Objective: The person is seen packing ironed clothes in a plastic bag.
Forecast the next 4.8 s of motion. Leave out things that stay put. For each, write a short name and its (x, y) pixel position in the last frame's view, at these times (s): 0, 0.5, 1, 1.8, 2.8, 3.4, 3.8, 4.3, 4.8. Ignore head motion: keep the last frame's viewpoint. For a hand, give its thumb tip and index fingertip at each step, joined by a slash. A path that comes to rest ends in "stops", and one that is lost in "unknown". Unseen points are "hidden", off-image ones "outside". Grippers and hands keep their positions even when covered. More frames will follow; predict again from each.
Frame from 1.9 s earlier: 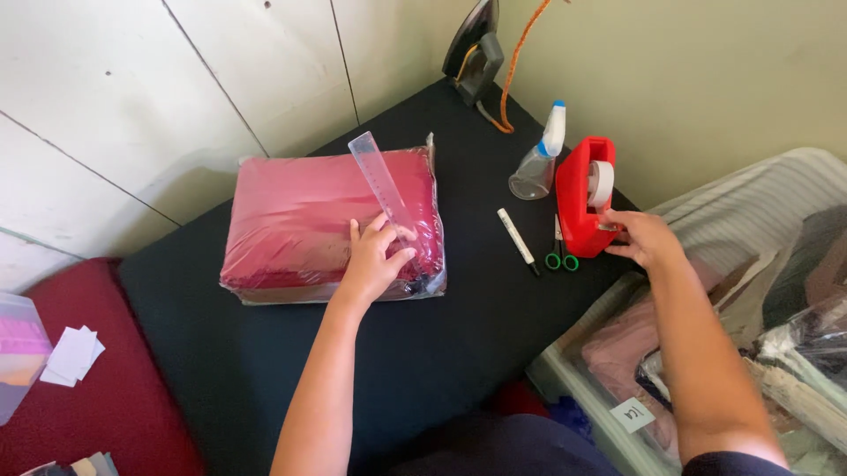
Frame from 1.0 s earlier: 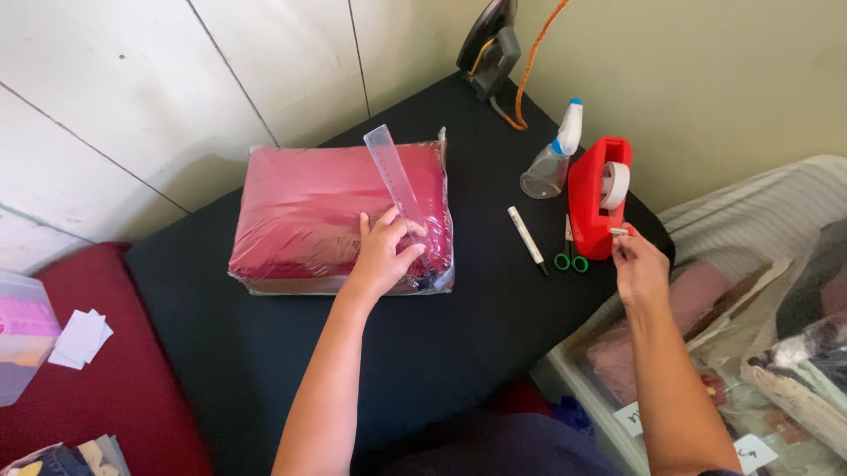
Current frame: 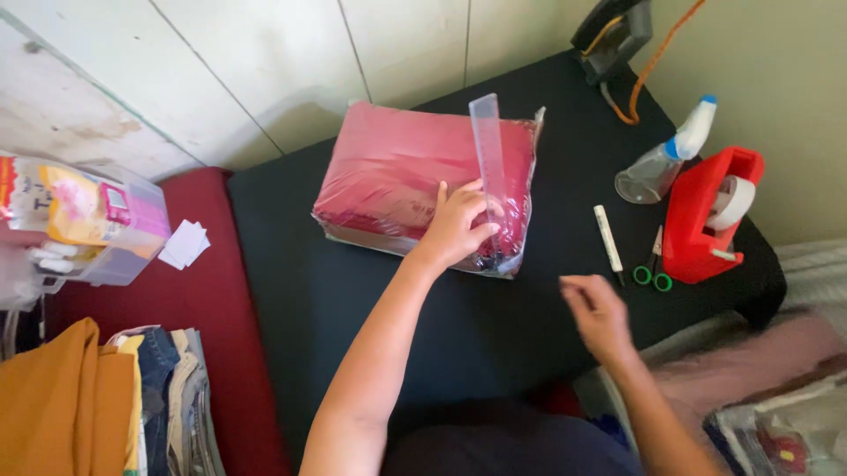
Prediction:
piece of clear tape: (561, 280) (496, 270) (494, 271) (489, 266) (488, 265) hidden hidden hidden hidden
left hand: (495, 232)/(496, 219) (493, 225)/(492, 210) (492, 226)/(489, 216) (493, 225)/(488, 214) (490, 222)/(485, 215) (491, 225)/(485, 217) (494, 228)/(489, 220) (488, 287)/(487, 273) (484, 287)/(494, 270)
right hand: (567, 291)/(565, 282) (504, 280)/(504, 271) (507, 281)/(501, 274) (499, 275)/(494, 263) (497, 273)/(492, 266) (501, 271)/(512, 243) (501, 250)/(515, 222) (498, 246)/(504, 231) (497, 249)/(504, 233)

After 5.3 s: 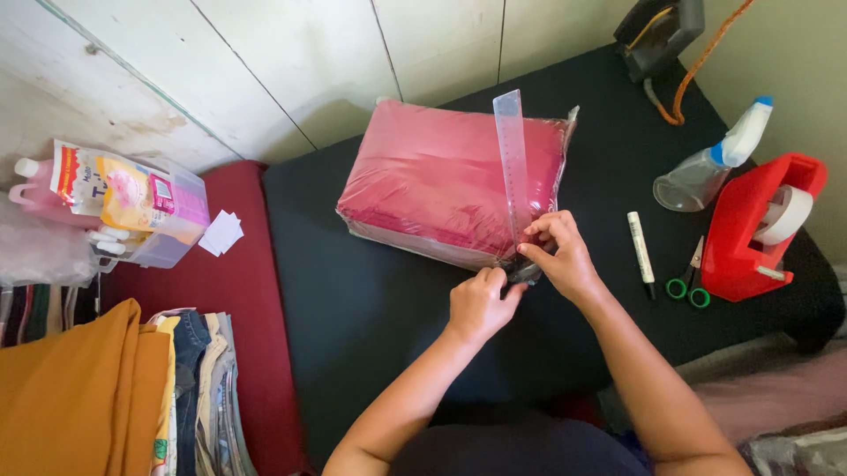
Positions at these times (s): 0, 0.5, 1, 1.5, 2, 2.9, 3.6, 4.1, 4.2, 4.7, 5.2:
left hand: (527, 289)/(501, 287) (510, 277)/(502, 282) (505, 273)/(498, 280) (504, 273)/(498, 278) (501, 280)/(496, 278) (502, 272)/(500, 272) (521, 284)/(493, 229) (513, 274)/(500, 224) (509, 273)/(501, 226) (508, 273)/(500, 226) (500, 275)/(502, 229)

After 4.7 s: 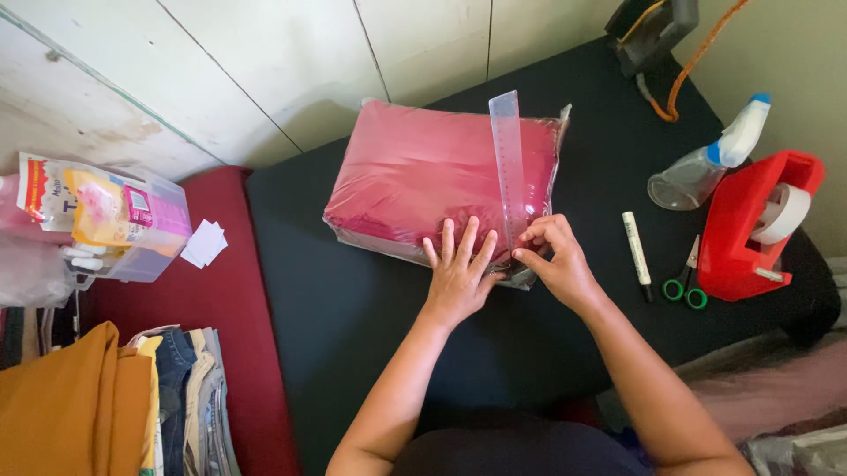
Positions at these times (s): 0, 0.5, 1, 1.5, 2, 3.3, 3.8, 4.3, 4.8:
clear plastic ruler: (511, 171) (511, 171) (507, 170) (507, 169) (509, 171) (596, 232) stops
piece of clear tape: hidden hidden hidden hidden hidden hidden hidden (760, 277) (719, 300)
left hand: (502, 279)/(493, 232) (494, 281)/(495, 235) (519, 290)/(492, 226) (514, 283)/(493, 227) (507, 286)/(500, 232) (474, 333)/(473, 300) (462, 333)/(460, 305) (463, 337)/(462, 313) (467, 340)/(470, 321)
right hand: (517, 254)/(525, 239) (518, 254)/(526, 239) (517, 254)/(525, 240) (517, 253)/(525, 239) (517, 253)/(527, 241) (789, 246)/(767, 249) (788, 266)/(782, 253) (759, 278)/(761, 283) (726, 310)/(728, 314)

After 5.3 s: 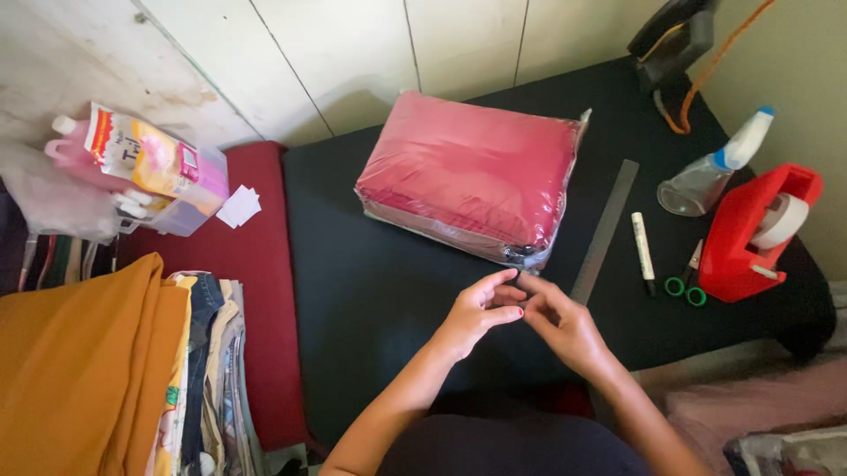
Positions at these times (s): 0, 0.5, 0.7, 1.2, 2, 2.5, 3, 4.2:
piece of clear tape: (521, 294) (512, 296) (510, 291) (509, 278) (507, 260) stops
left hand: (517, 313)/(518, 275) (503, 296)/(498, 272) (501, 295)/(497, 273) (497, 279)/(500, 275) (499, 262)/(496, 257) (499, 253)/(494, 249) (500, 251)/(495, 247) (503, 259)/(485, 245)
right hand: (528, 314)/(526, 297) (518, 313)/(519, 294) (520, 302)/(518, 297) (518, 286)/(524, 283) (515, 266)/(521, 265) (516, 261)/(521, 261) (514, 257)/(520, 259) (515, 263)/(538, 263)

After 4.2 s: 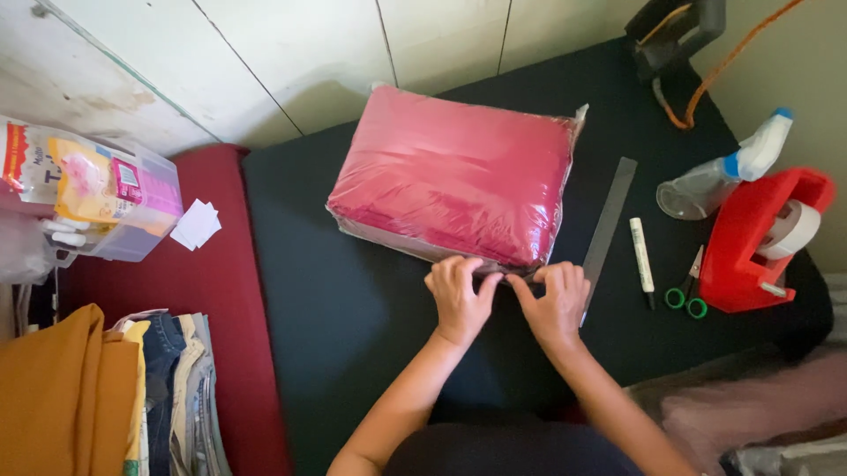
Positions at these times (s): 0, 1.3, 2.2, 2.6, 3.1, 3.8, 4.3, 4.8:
plastic bag of folded red clothes: (454, 177) (455, 179) (455, 179) (455, 179) (457, 181) (444, 185) (445, 199) (451, 237)
left hand: (499, 277)/(479, 263) (511, 281)/(491, 255) (513, 276)/(507, 234) (518, 279)/(513, 237) (508, 282)/(516, 240) (453, 304)/(421, 271) (442, 294)/(410, 265) (423, 292)/(406, 257)
right hand: (512, 279)/(537, 279) (555, 281)/(575, 281) (566, 294)/(580, 288) (516, 285)/(565, 244) (507, 287)/(566, 239) (596, 112)/(577, 112) (571, 131)/(559, 139) (551, 292)/(541, 270)

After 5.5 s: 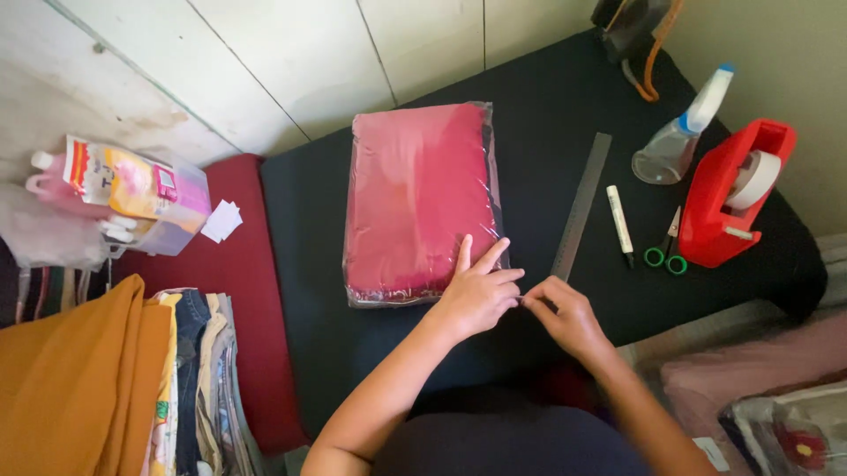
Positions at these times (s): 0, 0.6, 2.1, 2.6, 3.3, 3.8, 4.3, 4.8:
clear plastic ruler: (581, 208) (587, 201) (497, 249) (501, 244) (513, 259) (510, 261) (502, 264) (494, 265)
left hand: (511, 305)/(512, 299) (509, 301)/(507, 298) (514, 291)/(513, 286) (503, 302)/(507, 285) (505, 302)/(515, 281) (505, 308)/(524, 290) (507, 305)/(512, 291) (504, 304)/(503, 289)
right hand: (526, 304)/(528, 301) (557, 260)/(573, 248) (523, 299)/(524, 292) (521, 294)/(514, 295) (516, 296)/(511, 297) (512, 295)/(505, 294) (511, 293)/(516, 290) (505, 304)/(512, 287)

